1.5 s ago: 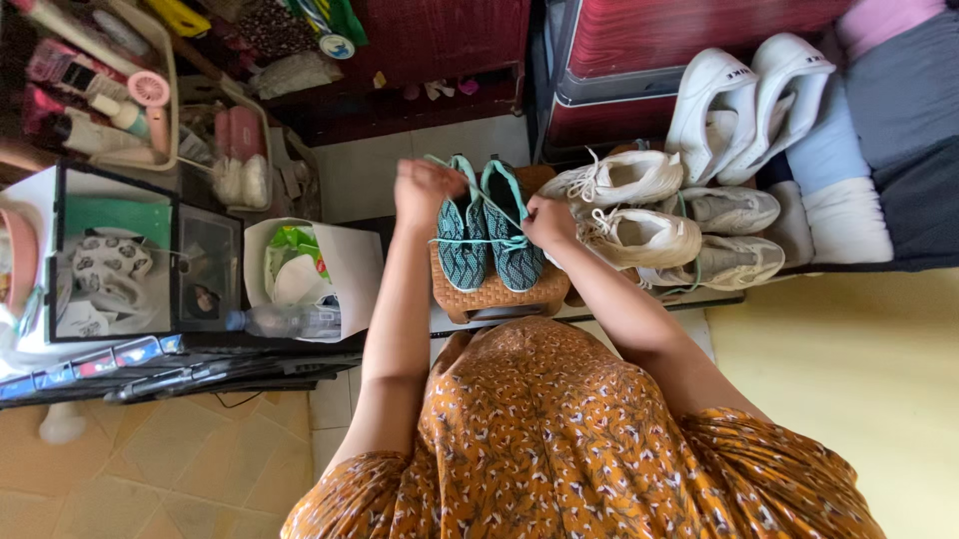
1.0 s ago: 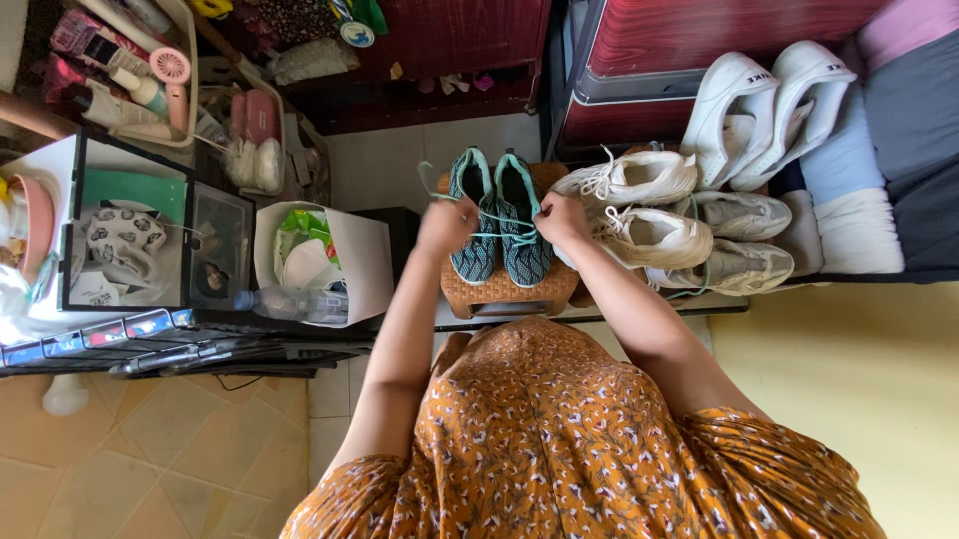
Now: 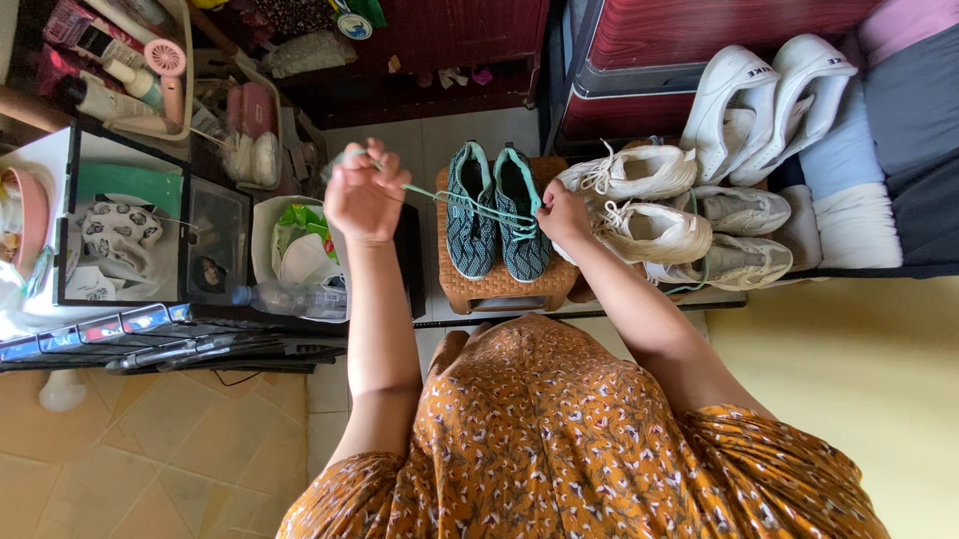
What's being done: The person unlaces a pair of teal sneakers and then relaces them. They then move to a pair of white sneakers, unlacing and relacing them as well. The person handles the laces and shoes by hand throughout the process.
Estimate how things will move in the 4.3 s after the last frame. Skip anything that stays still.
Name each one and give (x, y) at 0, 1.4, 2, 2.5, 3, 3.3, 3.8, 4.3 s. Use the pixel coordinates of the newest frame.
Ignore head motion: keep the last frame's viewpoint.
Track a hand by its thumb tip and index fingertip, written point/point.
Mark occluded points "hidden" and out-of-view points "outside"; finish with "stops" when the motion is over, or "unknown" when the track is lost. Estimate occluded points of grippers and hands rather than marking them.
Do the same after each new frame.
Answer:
teal shoelace: (477, 208) (491, 216) (490, 218) (492, 218) (497, 219) (496, 219) (509, 230) (509, 228)
left hand: (344, 169)/(359, 164) (507, 230)/(501, 227) (511, 230)/(505, 229) (507, 230)/(502, 230) (503, 227)/(498, 226) (504, 230)/(501, 227) (504, 230)/(502, 229) (499, 225)/(501, 219)
right hand: (539, 210)/(548, 202) (517, 221)/(512, 217) (518, 224)/(512, 221) (515, 225)/(512, 221) (512, 227)/(513, 223) (513, 228)/(512, 223) (520, 228)/(514, 224) (515, 215)/(515, 220)

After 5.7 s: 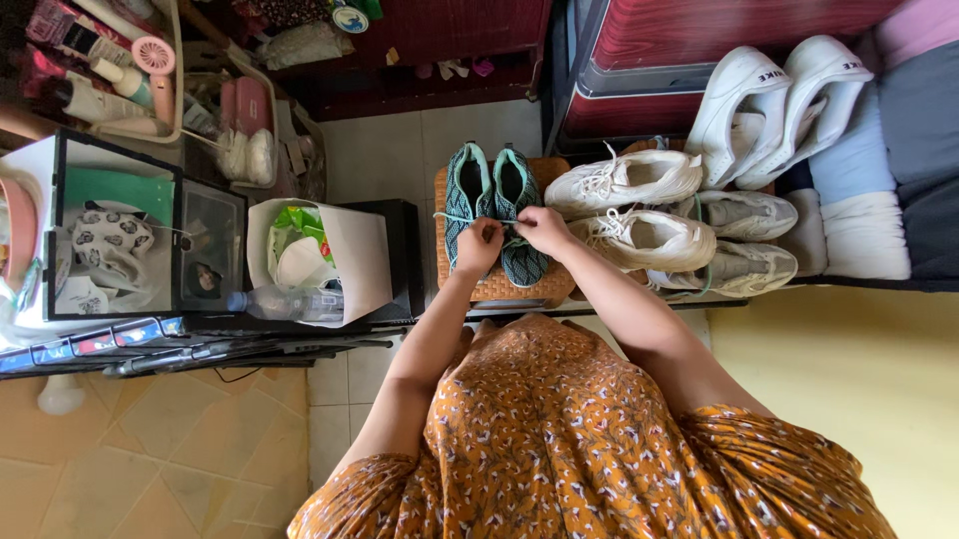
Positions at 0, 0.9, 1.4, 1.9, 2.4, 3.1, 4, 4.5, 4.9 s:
teal shoelace: (506, 226) (510, 227) (510, 233) (512, 230) (513, 231) (512, 231) (549, 185) (563, 183) (568, 202)
left hand: (500, 231)/(497, 226) (501, 226)/(500, 216) (505, 224)/(501, 215) (505, 232)/(502, 226) (505, 232)/(501, 229) (509, 228)/(501, 231) (499, 214)/(491, 209) (530, 191)/(529, 182) (531, 188)/(528, 176)
right hand: (517, 225)/(521, 221) (522, 207)/(516, 200) (519, 219)/(515, 215) (522, 223)/(516, 221) (517, 231)/(514, 220) (520, 228)/(517, 220) (693, 51)/(696, 51) (667, 67)/(662, 68) (706, 82)/(705, 83)

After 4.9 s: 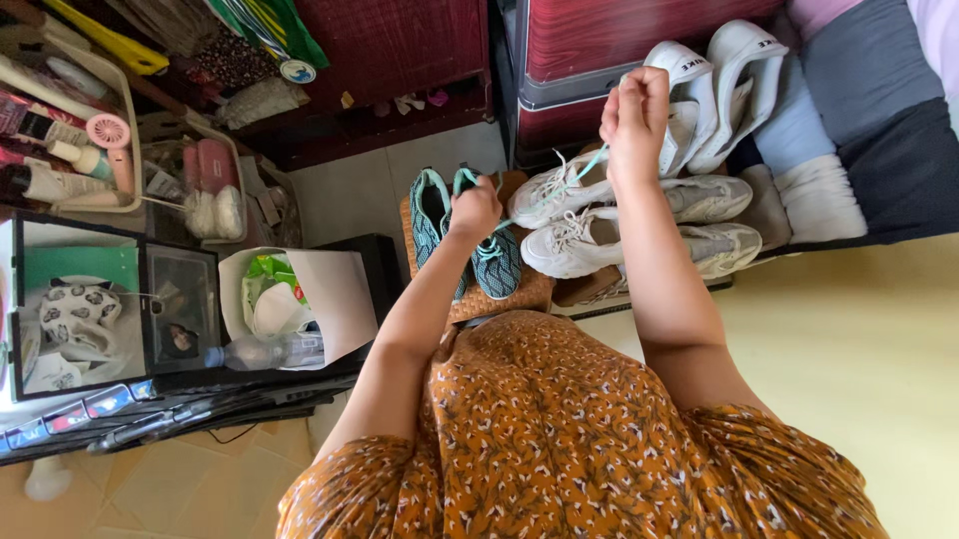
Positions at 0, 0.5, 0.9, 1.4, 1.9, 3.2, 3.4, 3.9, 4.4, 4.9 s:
teal shoelace: (521, 213) (491, 241) (486, 250) (492, 246) (492, 244) (492, 248) (487, 246) (469, 225) (476, 240) (478, 250)
left hand: (494, 204)/(490, 192) (408, 256)/(411, 258) (369, 252)/(346, 253) (476, 227)/(481, 220) (486, 236)/(485, 224) (484, 234)/(484, 227) (463, 209)/(461, 207) (370, 159)/(358, 153) (429, 245)/(430, 240) (400, 229)/(404, 241)
right hand: (628, 84)/(627, 85) (631, 87)/(633, 86) (587, 116)/(584, 116) (503, 228)/(502, 221) (501, 229)/(503, 225) (494, 226)/(495, 207) (494, 230)/(489, 220) stops

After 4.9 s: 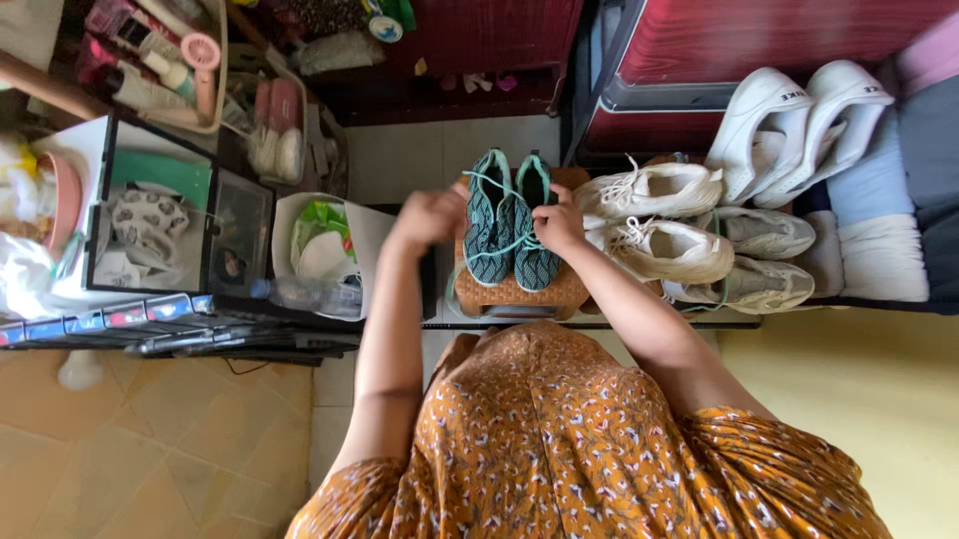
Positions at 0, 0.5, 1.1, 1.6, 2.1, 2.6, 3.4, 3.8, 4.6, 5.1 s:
teal shoelace: (518, 240) (514, 242) (510, 240) (493, 219) (521, 233) (526, 232) (527, 233) (524, 235) (565, 195) (556, 213)
left hand: (453, 204)/(454, 217) (480, 253)/(477, 269) (447, 240)/(451, 241) (336, 165)/(337, 160) (425, 181)/(427, 161) (509, 224)/(520, 221) (512, 221)/(505, 208) (515, 220)/(505, 208) (520, 206)/(510, 204) (538, 201)/(535, 197)
right hand: (540, 221)/(532, 219) (537, 225)/(532, 221) (538, 223)/(529, 220) (540, 225)/(531, 219) (541, 223)/(533, 219) (539, 226)/(532, 217) (537, 228)/(530, 222) (529, 226)/(528, 220) (752, 111)/(749, 108) (646, 150)/(647, 137)

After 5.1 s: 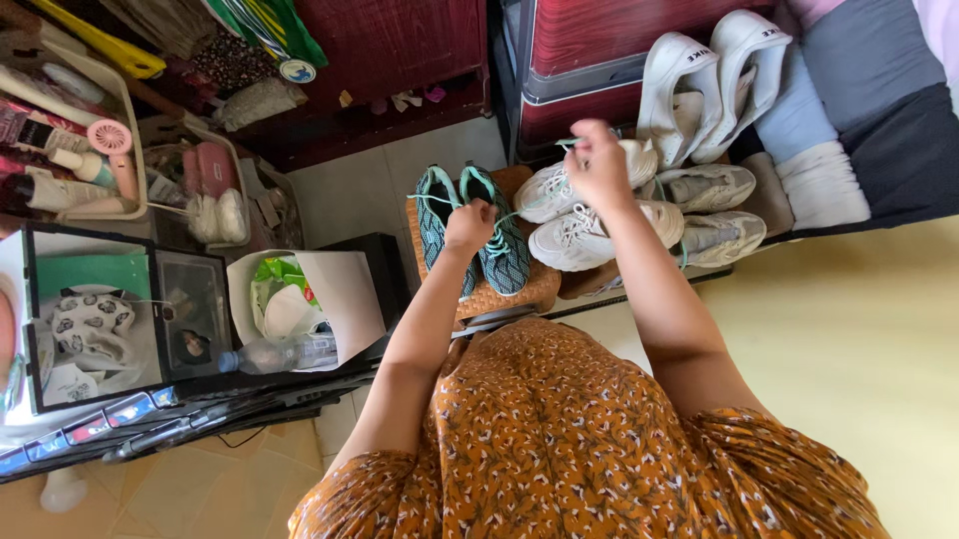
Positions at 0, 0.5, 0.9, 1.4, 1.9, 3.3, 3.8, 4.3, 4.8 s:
teal shoelace: (506, 225) (495, 239) (494, 241) (496, 241) (488, 230) (481, 236) (468, 245) (481, 242) (482, 242)
left hand: (490, 215)/(487, 211) (489, 217)/(487, 211) (485, 220)/(488, 214) (490, 226)/(487, 212) (425, 150)/(409, 144) (428, 195)/(433, 195) (373, 196)/(384, 195) (471, 235)/(467, 228) (471, 232)/(458, 228)
right hand: (574, 148)/(571, 135) (504, 223)/(504, 220) (504, 222)/(502, 221) (497, 227)/(498, 209) (494, 220)/(491, 208) (494, 224)/(493, 211) (489, 222)/(485, 209) (488, 227)/(482, 222) (486, 230)/(480, 224)

